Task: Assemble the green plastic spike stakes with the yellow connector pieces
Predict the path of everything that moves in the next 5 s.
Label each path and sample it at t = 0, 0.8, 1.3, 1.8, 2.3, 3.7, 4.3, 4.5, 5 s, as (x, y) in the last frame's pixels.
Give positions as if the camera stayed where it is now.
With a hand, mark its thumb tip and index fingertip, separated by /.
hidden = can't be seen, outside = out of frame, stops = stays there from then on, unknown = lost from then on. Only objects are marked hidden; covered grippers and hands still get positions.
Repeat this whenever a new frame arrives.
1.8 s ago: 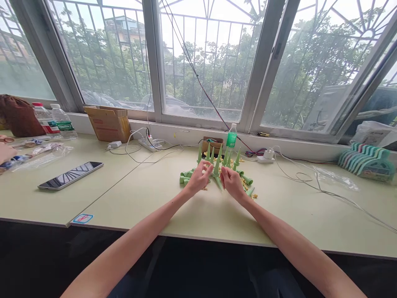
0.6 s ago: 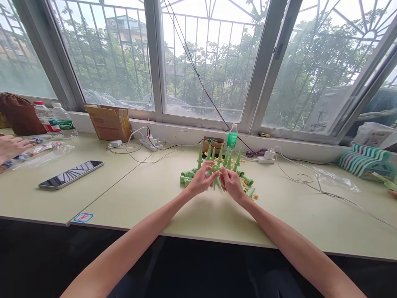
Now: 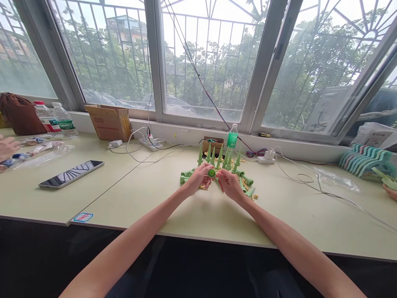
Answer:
left hand: (214, 166)/(214, 168) (219, 174)/(215, 165) (213, 164)/(212, 173) (217, 168)/(214, 169) (220, 175)/(216, 167) (219, 172)/(217, 167) (217, 169)/(215, 162) (211, 163)/(212, 167) (218, 169)/(214, 171)

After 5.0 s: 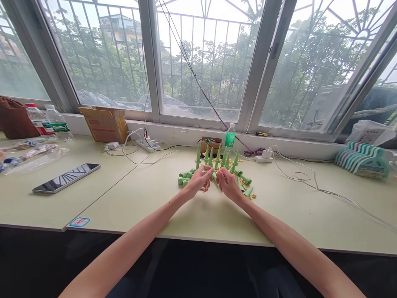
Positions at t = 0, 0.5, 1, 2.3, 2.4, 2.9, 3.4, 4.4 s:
left hand: (216, 169)/(212, 171) (215, 170)/(211, 169) (214, 171)/(211, 169) (208, 176)/(209, 171) (209, 178)/(209, 172) (212, 179)/(211, 169) (213, 181)/(212, 173) (208, 169)/(211, 186)
right hand: (219, 171)/(219, 179) (217, 173)/(217, 178) (217, 175)/(214, 178) (214, 179)/(211, 180) (214, 179)/(212, 182) (216, 176)/(215, 183) (219, 174)/(219, 185) (219, 172)/(220, 182)

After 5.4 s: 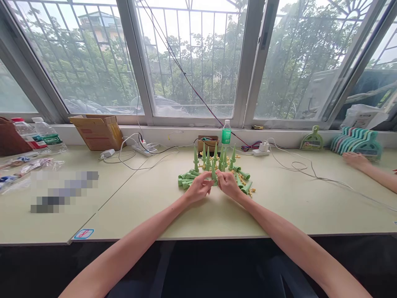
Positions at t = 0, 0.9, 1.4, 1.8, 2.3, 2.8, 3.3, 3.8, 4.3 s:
green plastic spike stake: (213, 173) (214, 171) (214, 178) (215, 183) (214, 176) (212, 176) (213, 177) stops
left hand: (216, 181)/(216, 179) (207, 170)/(212, 174) (214, 174)/(211, 174) (217, 181)/(212, 176) (211, 173)/(209, 169) (209, 170)/(216, 191) (211, 172)/(216, 185) (216, 181)/(213, 184) (218, 184)/(214, 185)

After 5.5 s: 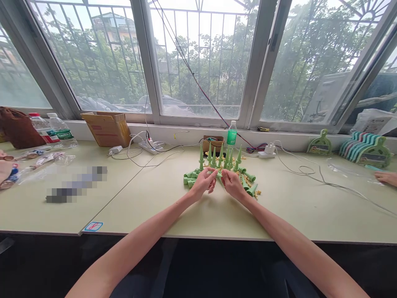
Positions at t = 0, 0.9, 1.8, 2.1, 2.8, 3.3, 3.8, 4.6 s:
left hand: (218, 171)/(217, 174) (221, 181)/(220, 175) (216, 170)/(221, 184) (219, 174)/(220, 182) (221, 182)/(225, 177) (222, 177)/(218, 180) (220, 175)/(219, 174) (219, 174)/(220, 181)
right hand: (222, 171)/(225, 181) (222, 169)/(227, 184) (223, 170)/(224, 182) (222, 171)/(225, 181) (223, 170)/(228, 184) (222, 171)/(227, 185) (221, 174)/(225, 184) (214, 179)/(222, 186)

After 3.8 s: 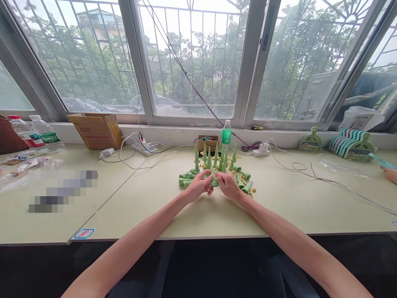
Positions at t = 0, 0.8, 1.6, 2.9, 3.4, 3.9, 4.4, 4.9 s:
green plastic spike stake: (214, 179) (211, 180) (211, 179) (211, 180) (211, 179) (211, 186) (216, 187) (214, 188)
left hand: (216, 175)/(214, 174) (215, 174)/(216, 181) (214, 174)/(216, 181) (215, 176)/(214, 182) (214, 173)/(211, 181) (214, 178)/(216, 177) (215, 182)/(216, 187) (218, 182)/(216, 188)
right hand: (217, 174)/(221, 184) (210, 180)/(218, 186) (209, 180)/(216, 187) (209, 181)/(217, 184) (209, 179)/(217, 183) (220, 167)/(220, 177) stops

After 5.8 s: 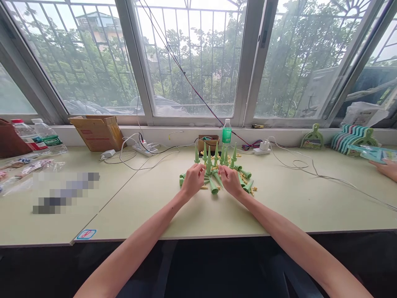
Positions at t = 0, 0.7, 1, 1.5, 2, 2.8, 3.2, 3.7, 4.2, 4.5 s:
left hand: (205, 170)/(208, 170) (208, 176)/(206, 172) (211, 177)/(206, 176) (212, 179)/(204, 178) (212, 175)/(203, 179) (210, 172)/(201, 183) (208, 170)/(201, 181) (205, 168)/(200, 180) (205, 167)/(202, 181) (210, 172)/(213, 181)

